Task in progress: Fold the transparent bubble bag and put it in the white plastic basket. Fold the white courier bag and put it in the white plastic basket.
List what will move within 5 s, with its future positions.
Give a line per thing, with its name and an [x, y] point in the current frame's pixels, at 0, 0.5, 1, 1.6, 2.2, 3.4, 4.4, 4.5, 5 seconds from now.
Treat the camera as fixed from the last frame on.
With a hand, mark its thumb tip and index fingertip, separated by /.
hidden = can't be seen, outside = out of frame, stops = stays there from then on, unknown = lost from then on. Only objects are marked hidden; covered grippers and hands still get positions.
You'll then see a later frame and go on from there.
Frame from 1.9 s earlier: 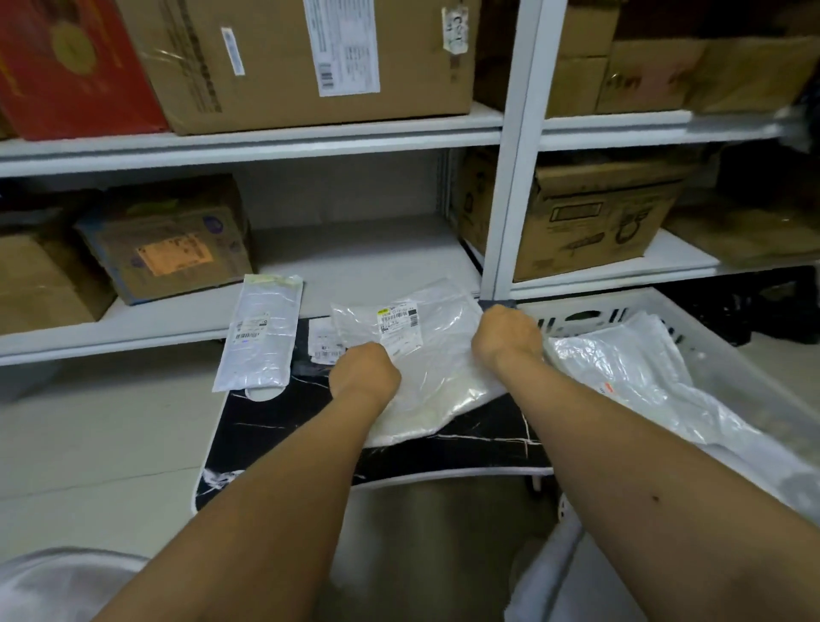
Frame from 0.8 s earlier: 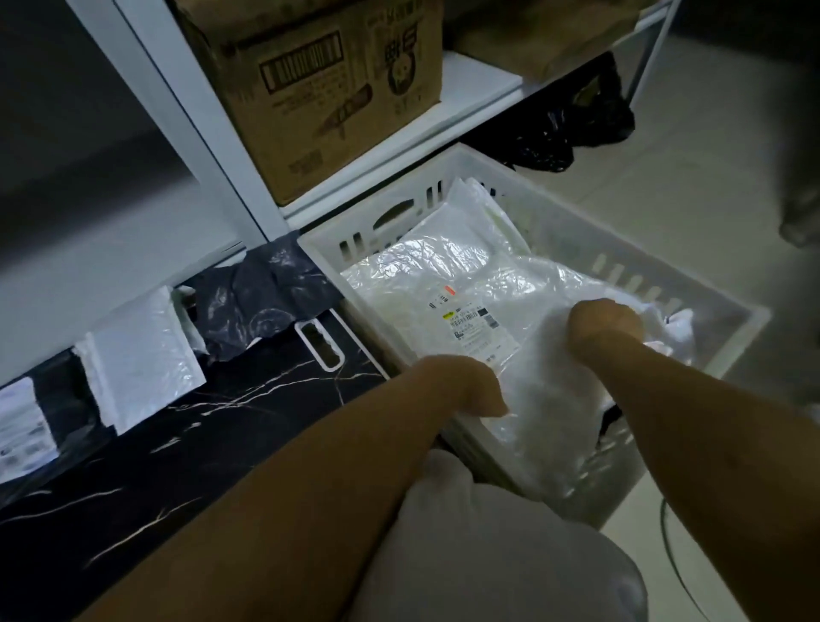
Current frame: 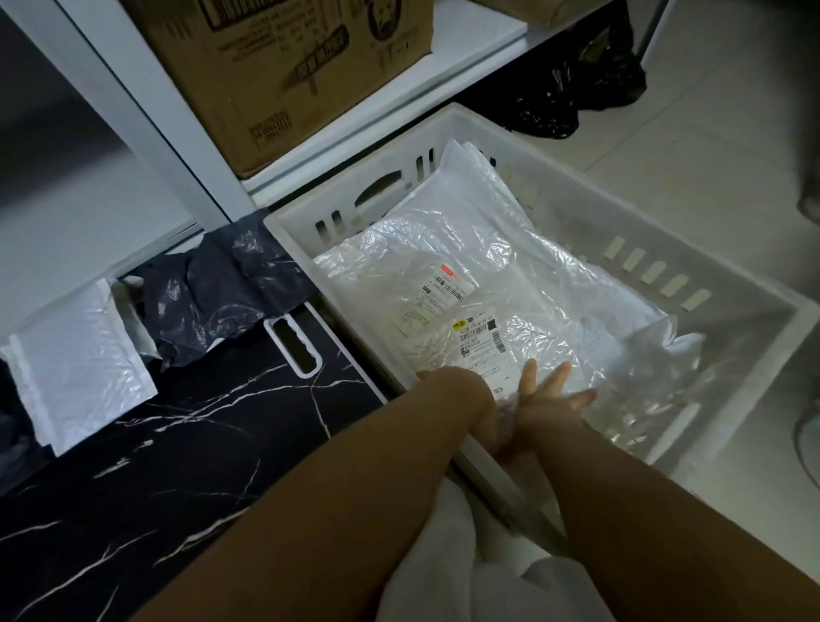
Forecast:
large transparent bubble bag with yellow-marked label: [506, 365] [503, 347] [460, 341] stops
long white courier bag: outside outside outside outside outside [38, 597] [82, 565] stops
left hand: [491, 455]/[474, 433] [501, 389]/[487, 368] [346, 363]/[349, 360] outside outside outside [122, 619]/[91, 551] [112, 611]/[95, 549] outside/[26, 573]
right hand: [481, 461]/[516, 388] [482, 403]/[534, 353] [407, 332]/[442, 319] [13, 503]/[53, 472] outside [140, 532]/[155, 501] [88, 577]/[91, 551] [62, 560]/[54, 528] [28, 584]/[39, 554]

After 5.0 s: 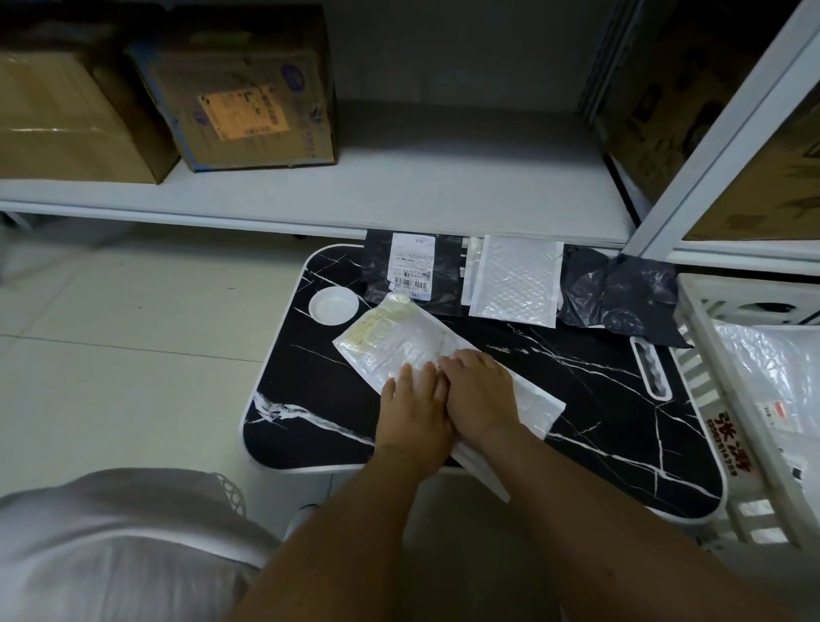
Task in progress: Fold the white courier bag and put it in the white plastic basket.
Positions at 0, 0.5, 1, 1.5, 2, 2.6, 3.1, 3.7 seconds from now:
left hand: [454, 412]/[443, 366] [424, 393]/[402, 340] [403, 370]/[381, 327] [405, 361]/[383, 322] [481, 435]/[490, 382] [440, 391]/[451, 352] [444, 389]/[425, 335] [441, 380]/[409, 331]
right hand: [444, 372]/[441, 360] [410, 360]/[410, 333] [389, 354]/[385, 318] [435, 379]/[447, 337] [486, 412]/[507, 377] [446, 380]/[449, 348] [445, 378]/[450, 345] [459, 377]/[486, 351]

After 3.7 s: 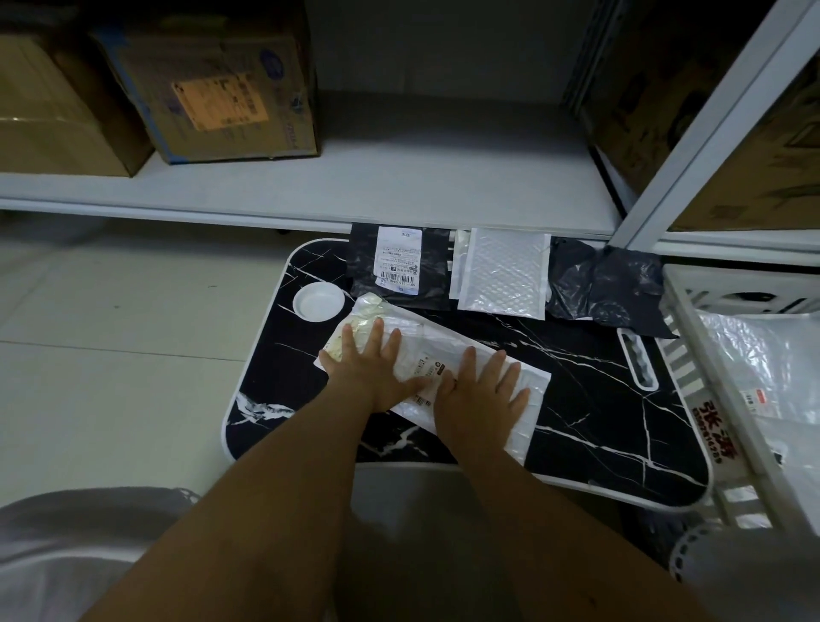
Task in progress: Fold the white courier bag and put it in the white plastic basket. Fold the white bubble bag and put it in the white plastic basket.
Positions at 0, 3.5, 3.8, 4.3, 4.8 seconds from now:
long white courier bag: [433, 371] outside outside stops
left hand: [431, 376]/[397, 326] [802, 535]/[774, 521] [808, 409]/[795, 398] [477, 321]/[465, 313] [432, 321]/[423, 319]
right hand: [448, 372]/[476, 345] outside [798, 402]/[793, 412] [553, 310]/[540, 309] [519, 299]/[522, 306]

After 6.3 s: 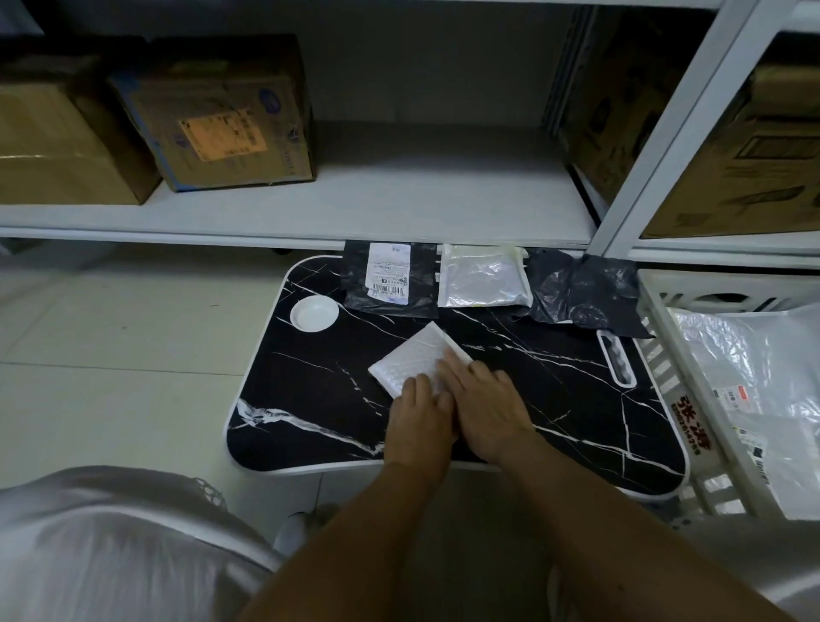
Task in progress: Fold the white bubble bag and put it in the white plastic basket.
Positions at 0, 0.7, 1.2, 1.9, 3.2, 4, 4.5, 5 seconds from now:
small white bubble bag: [429, 376] [424, 383] [423, 383] [439, 382] [433, 382] [470, 377] [693, 342] outside
left hand: [450, 435]/[440, 394] [444, 405]/[419, 359] [428, 396]/[421, 350] [410, 417]/[426, 384] [432, 381]/[426, 341] [434, 382]/[433, 348] [640, 355]/[645, 321] [808, 418]/outside
right hand: [448, 399]/[438, 354] [428, 380]/[417, 346] [419, 380]/[425, 345] [429, 437]/[418, 414] [437, 378]/[438, 343] [503, 373]/[514, 349] [720, 342]/[710, 332] outside

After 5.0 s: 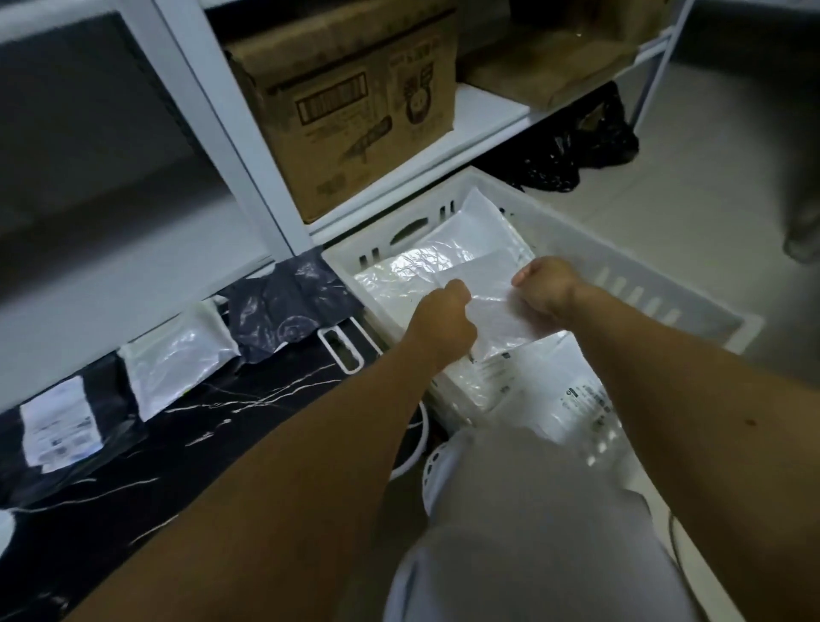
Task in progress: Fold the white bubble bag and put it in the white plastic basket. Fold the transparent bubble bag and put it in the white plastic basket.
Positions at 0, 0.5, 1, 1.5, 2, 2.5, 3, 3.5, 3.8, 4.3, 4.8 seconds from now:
small white bubble bag: [493, 303] [482, 371] [482, 354] [481, 356] [441, 352] hidden hidden hidden hidden hidden hidden
small transparent bubble bag with yellowish edge: [178, 358] [178, 358] [178, 358] [178, 358] [178, 358] [178, 358] [178, 358] [176, 355] [142, 359] [160, 483] [165, 499]
left hand: [454, 320]/[465, 300] [460, 348]/[471, 334] [465, 344]/[463, 335] [465, 344]/[464, 335] [411, 326]/[404, 334] [164, 415]/[163, 396] [56, 486]/[57, 467] [87, 476]/[92, 466] [82, 475]/[86, 462] [112, 570]/[118, 539] [184, 581]/[136, 521]
right hand: [519, 285]/[512, 276] [488, 360]/[477, 350] [448, 387]/[443, 364] [458, 397]/[449, 369] [444, 315]/[456, 314] [278, 329]/[281, 322] [181, 400]/[173, 394] [186, 389]/[181, 372] [189, 403]/[172, 395] [199, 538]/[171, 529] [192, 581]/[188, 509]

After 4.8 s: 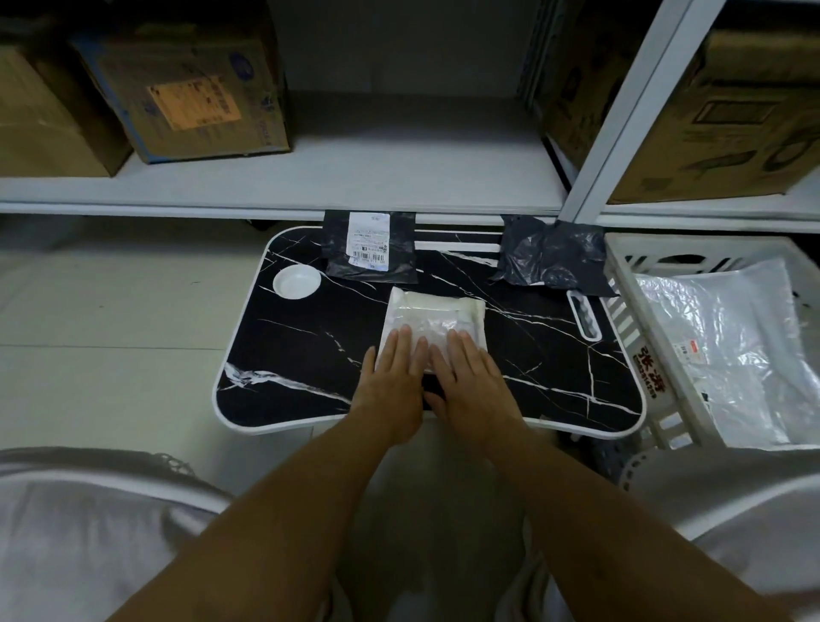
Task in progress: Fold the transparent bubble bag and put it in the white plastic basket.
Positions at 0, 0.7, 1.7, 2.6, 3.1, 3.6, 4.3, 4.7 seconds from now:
left hand: [421, 390]/[418, 332] [427, 372]/[429, 339] [432, 344]/[429, 305] [429, 367]/[428, 327] [428, 372]/[429, 331] [434, 348]/[426, 323] [433, 336]/[428, 302] [428, 330]/[399, 304]
right hand: [425, 394]/[438, 349] [427, 369]/[442, 350] [435, 338]/[441, 306] [431, 389]/[444, 353] [437, 364]/[439, 342] [441, 336]/[445, 324] [432, 319]/[432, 301] [451, 311]/[476, 294]

